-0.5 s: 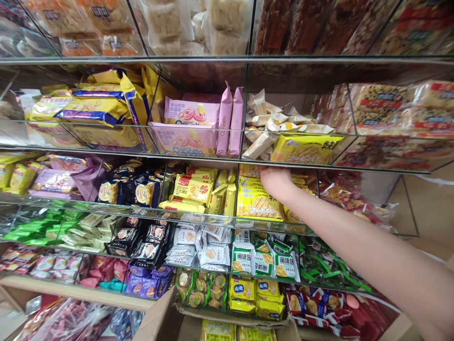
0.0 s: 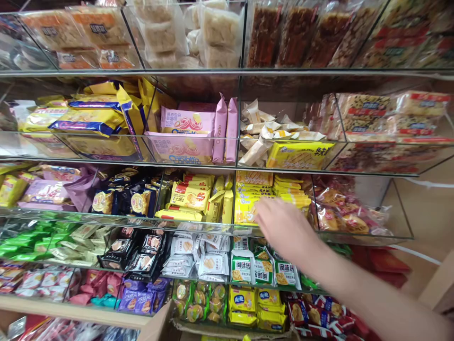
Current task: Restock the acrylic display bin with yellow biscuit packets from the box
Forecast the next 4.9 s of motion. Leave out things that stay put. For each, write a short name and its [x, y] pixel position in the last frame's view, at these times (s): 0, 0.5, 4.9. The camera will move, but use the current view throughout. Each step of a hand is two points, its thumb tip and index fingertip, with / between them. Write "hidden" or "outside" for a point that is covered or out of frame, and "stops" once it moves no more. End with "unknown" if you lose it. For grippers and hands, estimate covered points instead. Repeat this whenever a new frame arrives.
right hand: [262, 223]/[257, 222] [272, 316]/[270, 326] unknown

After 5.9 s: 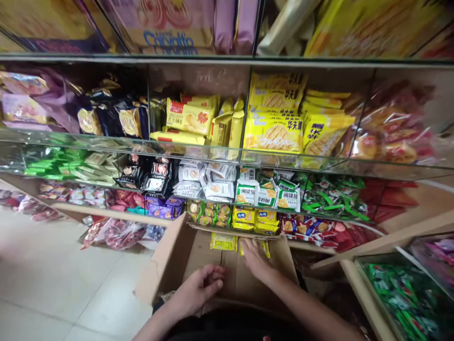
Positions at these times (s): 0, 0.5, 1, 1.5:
yellow waffle biscuit packet: [255, 247] [248, 251] [235, 263] [257, 231]
left hand: [224, 283]/[226, 276] [220, 282]/[220, 276] [227, 270]/[226, 243] [239, 211]/[242, 205]
right hand: [246, 261]/[238, 250] [258, 254]/[249, 240] unknown

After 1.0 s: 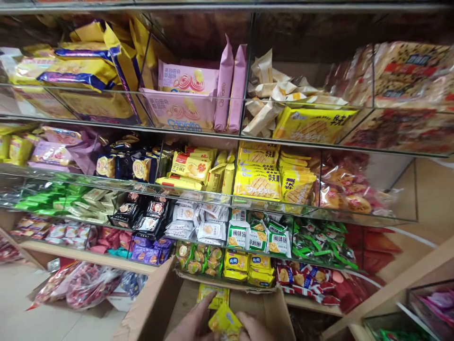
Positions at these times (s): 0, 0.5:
yellow waffle biscuit packet: [226, 322] [247, 279]
left hand: [217, 335]/[218, 295] [232, 256]/[235, 249]

